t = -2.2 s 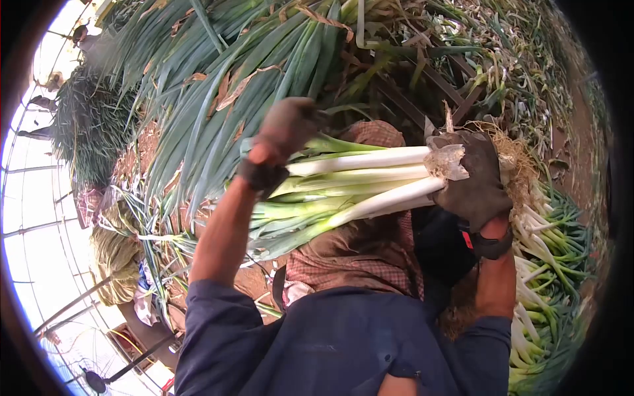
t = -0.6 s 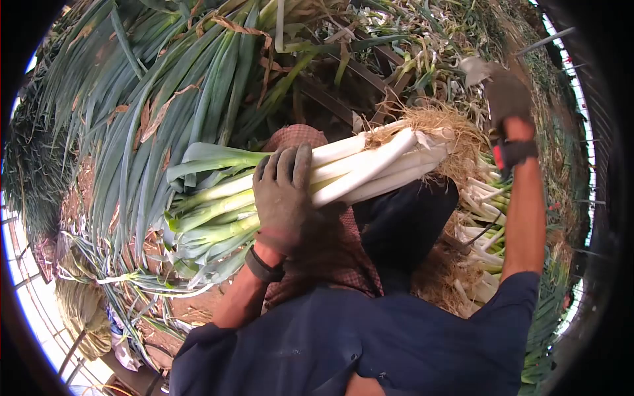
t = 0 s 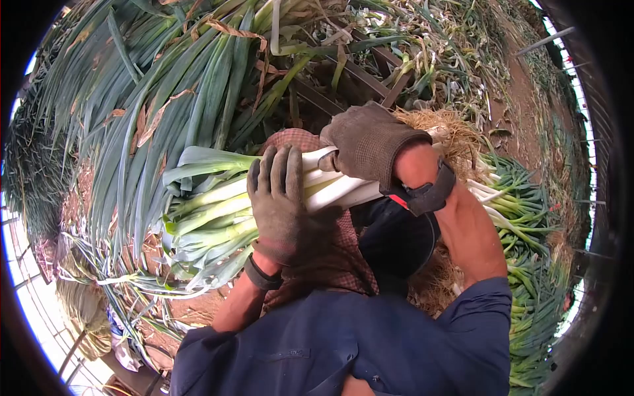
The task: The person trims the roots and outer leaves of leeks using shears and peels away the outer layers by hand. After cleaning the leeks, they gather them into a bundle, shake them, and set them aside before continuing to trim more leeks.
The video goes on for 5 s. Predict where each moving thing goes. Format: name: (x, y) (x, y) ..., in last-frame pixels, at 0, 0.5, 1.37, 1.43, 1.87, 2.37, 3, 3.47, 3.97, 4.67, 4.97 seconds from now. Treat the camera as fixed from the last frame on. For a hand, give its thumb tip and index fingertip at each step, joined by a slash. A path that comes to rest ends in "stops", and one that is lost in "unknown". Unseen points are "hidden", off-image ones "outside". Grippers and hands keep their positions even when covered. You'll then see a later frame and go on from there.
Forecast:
bundle of peeled leeks: (315, 183) (308, 191) (333, 177) (340, 176) (367, 154) (556, 161) (504, 217) (502, 215) (496, 207) (506, 203) (502, 209)
left hand: (327, 197)/(296, 147) (315, 198)/(304, 159) (339, 219)/(354, 208) (342, 219)/(356, 207) (423, 169)/(424, 151) (577, 204)/(577, 195) (491, 219)/(488, 211) (481, 199)/(478, 193) (468, 186)/(470, 184) (360, 92)/(358, 90) (333, 58)/(332, 58)
right hand: (329, 157)/(341, 149) (402, 142)/(407, 131) (341, 203)/(334, 176) (342, 199)/(338, 174) (312, 106)/(304, 103) (587, 235)/(587, 200) (510, 226)/(499, 226) (521, 223)/(522, 238) (512, 208)/(518, 222) (497, 190)/(500, 197) (426, 168)/(427, 169)

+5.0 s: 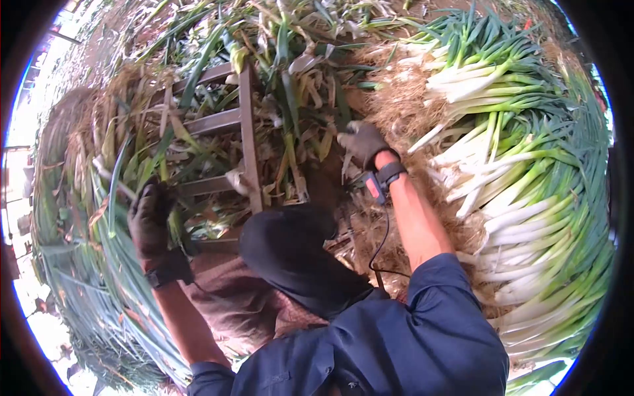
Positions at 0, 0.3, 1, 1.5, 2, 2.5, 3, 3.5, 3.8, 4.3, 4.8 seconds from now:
metal trimming tool with hose: hidden (356, 197) (347, 218) (363, 195) (367, 184) (190, 224) (221, 220) (197, 168) (191, 161) (203, 204) (182, 207)
thin leek with dirty stem: hidden (169, 203) (169, 203) (169, 203) (169, 203) (169, 203) (169, 203) (171, 189) (197, 193) (220, 222) (245, 222)
left hand: (145, 191)/(151, 180) (129, 273)/(127, 260) (184, 278)/(179, 266) (182, 280)/(178, 268) (191, 272)/(183, 262) (179, 261)/(186, 222) (190, 237)/(193, 231) (176, 206)/(162, 197) (207, 219)/(198, 218) (231, 248)/(227, 248) (255, 265)/(254, 265)
right hand: (343, 137)/(351, 130) (344, 214)/(349, 205) (345, 227)/(351, 225) (359, 192)/(367, 197) (342, 206)/(346, 206) (233, 268)/(233, 247) (234, 260)/(216, 222) (189, 187)/(183, 157) (189, 180)/(180, 148) (208, 232)/(194, 201) (192, 232)/(175, 199)

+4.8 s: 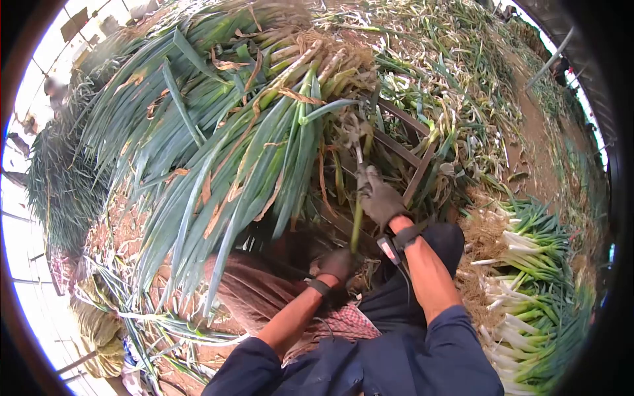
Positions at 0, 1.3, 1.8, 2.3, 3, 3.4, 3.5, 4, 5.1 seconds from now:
metal trimming tool with hose: (362, 173) (335, 144) (334, 87) (343, 81) (354, 133) (342, 88) (341, 91) (369, 174) (367, 135)
thin leek with dirty stem: (357, 226) (354, 188) stops
slender curved leek: (305, 104) (315, 114) (317, 119) (320, 130) (334, 153) (335, 159) (333, 160) (335, 157) (380, 194)
left hand: (356, 257)/(347, 257) (328, 127)/(308, 117) (328, 129)/(310, 122) (324, 137)/(312, 135) (343, 160)/(328, 158) (342, 163)/(332, 154) (342, 161)/(332, 147) (348, 156)/(326, 130) (373, 217)/(373, 193)
right hand: (363, 194)/(370, 164) (342, 168)/(346, 134) (334, 101)/(341, 79) (337, 97)/(344, 79) (360, 158)/(362, 123) (341, 103)/(348, 83) (339, 104)/(345, 83) (377, 205)/(377, 168) (375, 159)/(376, 126)

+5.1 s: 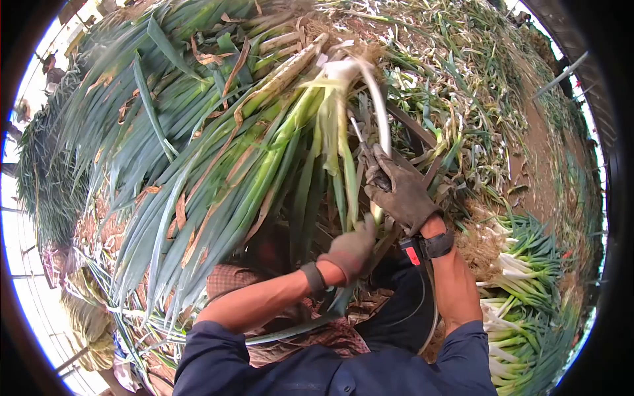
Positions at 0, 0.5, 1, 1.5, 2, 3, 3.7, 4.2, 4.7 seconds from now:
metal trimming tool with hose: (368, 156) (349, 171) (327, 142) (344, 97) (325, 192) (323, 161) (367, 185) (398, 173) (341, 189)
slender curved leek: (374, 218) (391, 249) stops
thick leek with long green leaves: (287, 134) (283, 129) (282, 135) (286, 125) (292, 128) (289, 145) (353, 243) (365, 257) (352, 265)
left hand: (364, 246)/(367, 219) (293, 140)/(288, 137) (293, 147)/(280, 137) (292, 146)/(279, 134) (285, 147)/(276, 137) (285, 161)/(282, 152) (350, 263)/(341, 251) (358, 278)/(351, 260) (230, 136)/(216, 121)
right hand: (374, 188)/(378, 146) (355, 210)/(366, 165) (327, 171)/(332, 134) (336, 109)/(349, 86) (326, 230)/(334, 188) (327, 176)/(326, 149) (365, 213)/(376, 175) (389, 180)/(406, 154) (343, 226)/(352, 187)

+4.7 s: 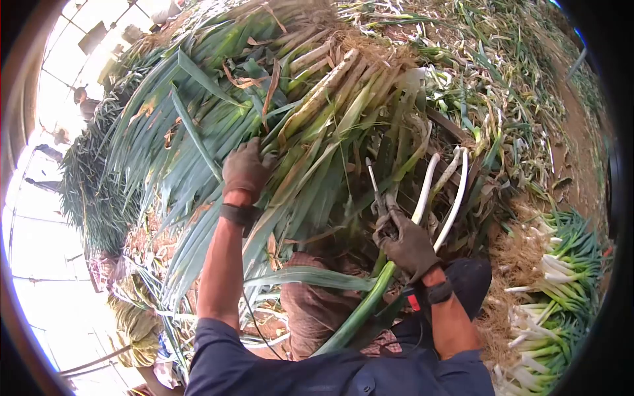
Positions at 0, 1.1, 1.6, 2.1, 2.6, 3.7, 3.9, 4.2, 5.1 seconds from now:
metal trimming tool with hose: (379, 200) (362, 203) (380, 156) (391, 140) (392, 150) (408, 232) (394, 242) (400, 202) (414, 207)
leek with splayed pointed leaves: (267, 158) (316, 170) (320, 172) (335, 167) (341, 173) (364, 193) (352, 199) (356, 199) (371, 212)
left hand: (272, 155)/(258, 142) (326, 191)/(318, 191) (329, 174)/(316, 160) (338, 178)/(325, 168) (343, 181)/(328, 174) (368, 196)/(353, 181) (354, 205)/(343, 190) (355, 205)/(345, 192) (370, 214)/(360, 212)
right hand: (382, 235)/(390, 197) (364, 239)/(367, 200) (372, 176)/(383, 147) (387, 159)/(397, 135) (384, 166)/(399, 141) (407, 278)/(418, 230) (395, 282)/(394, 240) (400, 217)/(396, 191) (408, 236)/(420, 204)

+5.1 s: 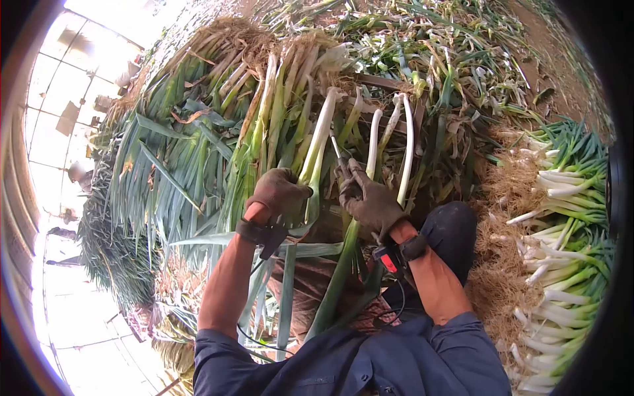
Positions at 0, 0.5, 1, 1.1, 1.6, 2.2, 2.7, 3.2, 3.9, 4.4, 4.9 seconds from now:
metal trimming tool with hose: (344, 166) (362, 175) (359, 211) (368, 202) (373, 187) (353, 171) (328, 188) (329, 172) (330, 137) (335, 185) (332, 217)
leek with splayed pointed leaves: (301, 184) (304, 171) (309, 185) (310, 185) (313, 189) (337, 209) (341, 221) stops
leek with forked green leaves: hidden hidden hidden hidden hidden (286, 181) (280, 176) (286, 171) (294, 168) (289, 168) (307, 188)
left hand: (304, 187)/(298, 188) (311, 167)/(302, 170) (321, 196)/(311, 185) (317, 197)/(310, 190) (284, 79)/(290, 81) (328, 202)/(322, 188) (271, 132)/(274, 140) (292, 172)/(288, 161) (292, 177)/(287, 172) (294, 173)/(293, 169) (305, 188)/(306, 190)
right hand: (345, 195)/(352, 163) (362, 206)/(366, 172) (368, 239)/(370, 202) (372, 235)/(377, 199) (377, 227)/(382, 188) (355, 203)/(361, 168) (339, 219)/(340, 178) (328, 185)/(332, 156) (327, 156)/(335, 131) (342, 225)/(347, 179) (347, 247)/(345, 209)

